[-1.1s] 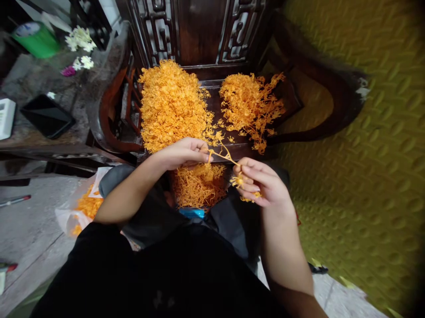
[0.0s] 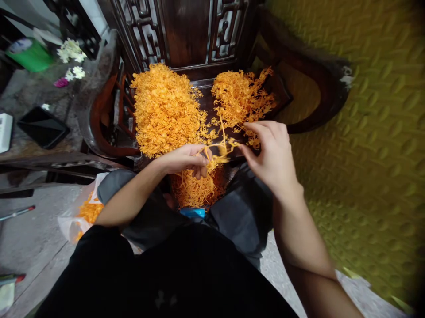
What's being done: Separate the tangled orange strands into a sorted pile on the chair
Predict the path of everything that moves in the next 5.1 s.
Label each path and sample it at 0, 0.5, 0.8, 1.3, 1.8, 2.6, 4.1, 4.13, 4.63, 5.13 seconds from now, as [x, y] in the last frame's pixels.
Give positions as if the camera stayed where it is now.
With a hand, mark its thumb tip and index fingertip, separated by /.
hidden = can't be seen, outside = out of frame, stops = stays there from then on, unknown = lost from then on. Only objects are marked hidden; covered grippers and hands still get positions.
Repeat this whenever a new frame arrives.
branching orange strand sprig: [218, 150] [206, 151] [213, 153] [207, 155] [168, 149] [160, 132] [158, 132] [159, 134] [198, 147] [206, 139]
left hand: [208, 165]/[209, 162] [196, 159]/[191, 158] [188, 156]/[181, 156] [210, 156]/[194, 151] [186, 140]/[164, 139] [187, 131]/[165, 136] [180, 132]/[161, 132] [181, 135]/[162, 134] [203, 181]/[201, 172] [205, 148]/[209, 146]
right hand: [240, 149]/[246, 132] [223, 153]/[217, 142] [228, 160]/[235, 156] [217, 166]/[213, 147] [273, 136]/[266, 150] [190, 139]/[196, 139] [207, 113]/[205, 121] [206, 113]/[205, 121] [210, 125]/[211, 118] [223, 138]/[223, 128]

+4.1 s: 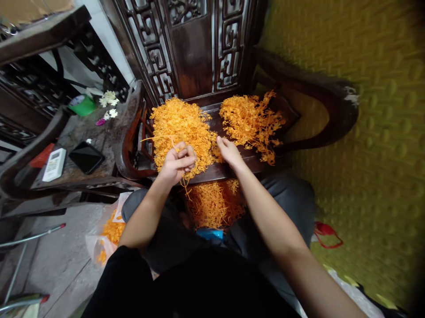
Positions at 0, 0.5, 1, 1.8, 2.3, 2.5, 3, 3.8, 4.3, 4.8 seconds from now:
branching orange strand sprig: [178, 159] [212, 169] [219, 161] [215, 168] [192, 176] [191, 175] [208, 183] [195, 190] [216, 167] [191, 175]
left hand: [197, 159]/[180, 158] [220, 201]/[216, 192] [219, 170]/[222, 167] [218, 170]/[208, 181] [210, 165]/[198, 176] [205, 163]/[193, 175] [217, 182]/[205, 191] [213, 185]/[203, 193] [216, 159]/[212, 169] [194, 145]/[193, 154]
right hand: [217, 136]/[217, 141] [222, 150]/[222, 142] [235, 160]/[234, 151] [236, 140]/[238, 151] unknown

